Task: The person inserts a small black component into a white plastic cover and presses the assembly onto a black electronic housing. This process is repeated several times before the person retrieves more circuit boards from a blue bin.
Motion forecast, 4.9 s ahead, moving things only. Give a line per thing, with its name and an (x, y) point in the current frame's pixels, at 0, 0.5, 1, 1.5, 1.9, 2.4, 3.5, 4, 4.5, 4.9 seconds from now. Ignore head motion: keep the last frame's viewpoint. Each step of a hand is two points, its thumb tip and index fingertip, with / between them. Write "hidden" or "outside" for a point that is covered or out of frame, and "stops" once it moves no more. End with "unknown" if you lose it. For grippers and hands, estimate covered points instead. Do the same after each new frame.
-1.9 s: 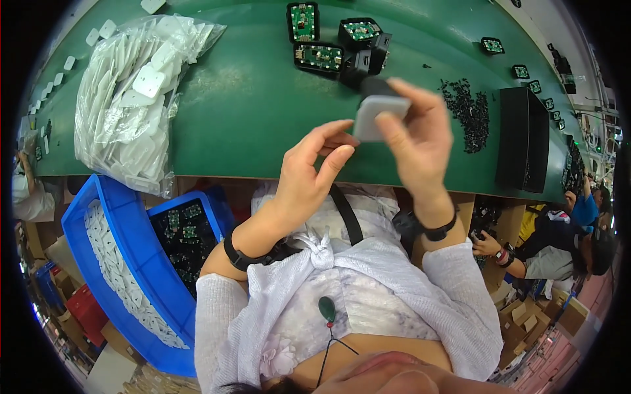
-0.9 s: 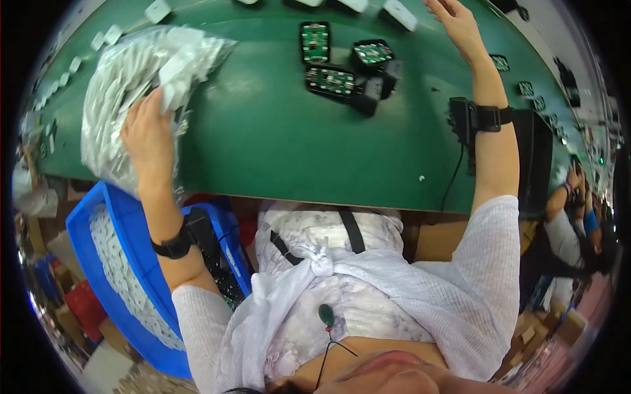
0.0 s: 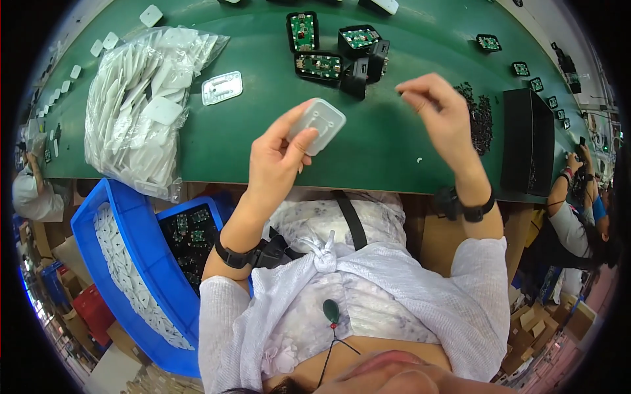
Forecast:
white plastic cover: (317, 126) (340, 132) (338, 134) (339, 133) (339, 140) (343, 152) (297, 131) (342, 136) (347, 135) (351, 135)
black housing with circuit board: (355, 77) (355, 77) (355, 77) (355, 77) (355, 77) (355, 77) (368, 127) (395, 133) (332, 139) (337, 137)
small black pin: (400, 94) (341, 143) (341, 137) (332, 146) (332, 150) (334, 157) (287, 125) (340, 134) hidden hidden
left hand: (312, 132)/(311, 109) (339, 148)/(342, 135) (338, 158)/(336, 131) (332, 153)/(335, 142) (331, 153)/(332, 147) (330, 162)/(333, 154) (307, 141)/(281, 106) (323, 150)/(333, 117) (299, 152)/(321, 126) (316, 162)/(328, 127)
right hand: (411, 94)/(404, 90) (350, 146)/(351, 129) (349, 144)/(356, 137) (344, 142)/(351, 138) (339, 151)/(350, 148) (343, 160)/(356, 148) (364, 166)/(371, 124) (403, 146)/(405, 120) (352, 151)/(339, 127) (356, 146)/(340, 125)

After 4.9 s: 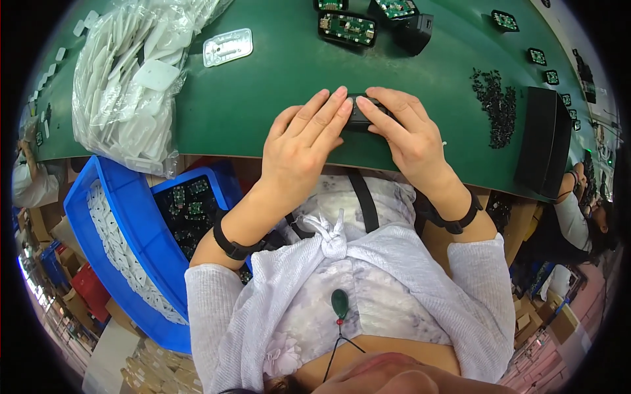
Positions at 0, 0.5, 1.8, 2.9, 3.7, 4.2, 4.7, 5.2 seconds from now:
white plastic cover: (374, 112) (380, 112) outside outside outside hidden hidden hidden
white plastic cover: (228, 47) (228, 47) (225, 52) (356, 115) (354, 120) (354, 114) (347, 119) (346, 121)
black housing with circuit board: (357, 112) (375, 95) outside outside outside hidden hidden hidden
small black pin: hidden hidden hidden (437, 85) (358, 116) (346, 124) stops
left hand: (330, 138)/(348, 101) (359, 120)/(360, 106) (216, 61)/(209, 39) (341, 118)/(344, 110) (345, 128)/(353, 108) (343, 129)/(344, 120) (335, 122)/(335, 121) (334, 123)/(334, 121)
right hand: (376, 124)/(363, 100) (384, 117)/(389, 74) outside (442, 91)/(444, 85) (368, 123)/(374, 116) (352, 125)/(362, 127) (367, 126)/(388, 106) (352, 124)/(373, 103)

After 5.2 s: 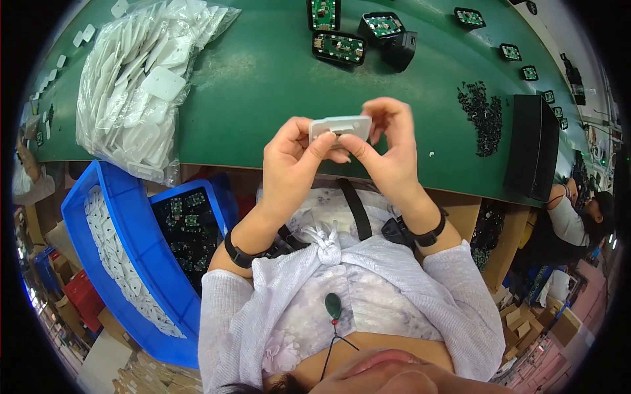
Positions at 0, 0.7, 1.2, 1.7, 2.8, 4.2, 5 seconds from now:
white plastic cover: (339, 131) (346, 128) (311, 111) (287, 114) (332, 121) (361, 114) (358, 110)
black housing with circuit board: (338, 47) (338, 47) (338, 47) (350, 81) (355, 116) (353, 101) (353, 91)
small black pin: (337, 135) (342, 133) (302, 111) (285, 106) hidden hidden hidden
left hand: (328, 133)/(328, 132) (334, 131)/(335, 129) (280, 106)/(279, 97) (292, 109)/(270, 85) (307, 131)/(316, 93) (343, 130)/(345, 119) (356, 121)/(340, 112)
right hand: (345, 135)/(364, 114) (355, 131)/(373, 114) (334, 110)/(342, 77) (365, 97)/(349, 66) (369, 135)/(360, 104) (361, 116)/(368, 77) (361, 110)/(370, 72)

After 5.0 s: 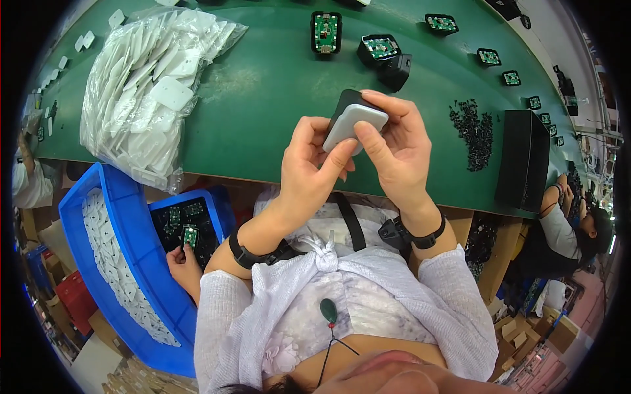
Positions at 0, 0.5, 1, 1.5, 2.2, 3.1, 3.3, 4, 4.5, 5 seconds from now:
white plastic cover: (355, 129) (399, 8) (392, 2) outside stops
white plastic cover: (172, 94) (172, 94) (174, 97) (185, 82) (342, 144) (340, 134) (339, 133) (336, 136) (335, 143) (315, 130)
black housing with circuit board: (351, 111) (407, 14) (390, 10) outside stops
small black pin: hidden hidden hidden hidden (418, 112) (336, 143) (333, 147) hidden hidden (306, 129)
left hand: (353, 140)/(338, 131) (284, 121)/(275, 102) (150, 106)/(158, 80) (169, 101)/(171, 86) (330, 145)/(335, 131) (329, 151)/(332, 143) (328, 151)/(328, 142) (328, 150)/(325, 142) (325, 154)/(321, 155) (287, 123)/(291, 113)
right hand: (358, 130)/(367, 94) (399, 4)/outside outside (462, 66)/(463, 57) (424, 114)/(424, 110) (344, 143)/(353, 143) (342, 142)/(351, 143) (330, 145)/(341, 143) (334, 155)/(348, 135) (369, 116)/(374, 95)

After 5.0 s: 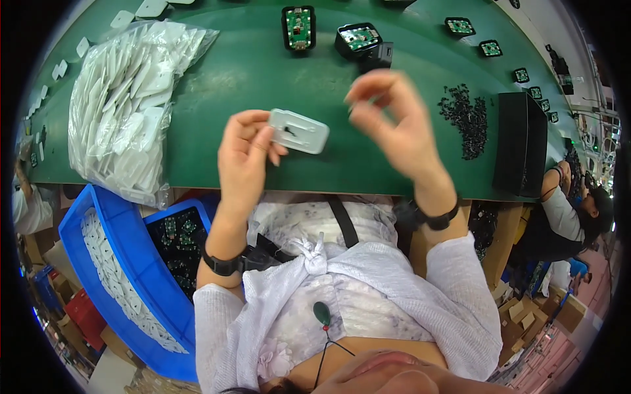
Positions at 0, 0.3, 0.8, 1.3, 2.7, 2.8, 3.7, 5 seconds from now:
white plastic cover: (299, 131) (280, 135) (296, 124) (315, 132) (331, 125) (333, 124) outside outside
white plastic cover: hidden hidden hidden hidden hidden hidden (167, 81) (290, 132)
black housing with circuit board: hidden outside (410, 86) (365, 128) (318, 112) (319, 110) outside outside
small black pin: (289, 130) (276, 129) (296, 119) (321, 129) hidden hidden hidden hidden
left hand: (268, 126)/(273, 115) (264, 111)/(263, 105) (297, 146)/(284, 116) (293, 142)/(299, 110) (317, 136)/(319, 124) (324, 135)/(323, 121) (171, 82)/(156, 68) (274, 137)/(283, 122)
right hand: (353, 113)/(357, 90) (394, 5)/outside (418, 91)/(416, 74) (380, 135)/(377, 109) (336, 123)/(339, 85) (343, 119)/(346, 80) outside (440, 110)/(445, 107)

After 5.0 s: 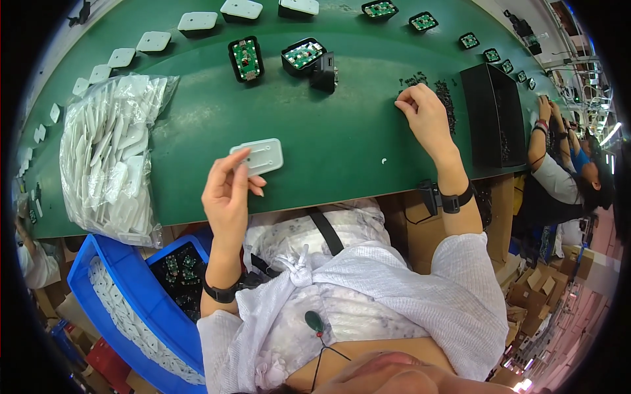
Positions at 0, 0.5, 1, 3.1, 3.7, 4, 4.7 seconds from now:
white plastic cover: (256, 158) (278, 164) (285, 156) (250, 155) (235, 158) (263, 148) hidden
black housing with circuit board: (246, 59) (246, 59) (246, 59) (246, 59) (288, 119) (309, 128) (260, 151)
small black pin: hidden hidden (290, 150) (242, 156) (231, 153) (266, 145) hidden
left hand: (243, 165)/(248, 149) (265, 169)/(272, 156) (278, 166)/(282, 145) (224, 158)/(229, 150) (255, 168)/(216, 139) (254, 164)/(251, 128) (234, 176)/(246, 146)
right hand: (401, 103)/(405, 98) (401, 101)/(405, 98) (297, 148)/(289, 132) (257, 130)/(261, 93) (291, 125)/(285, 93) (328, 141)/(317, 115) (280, 155)/(258, 137)

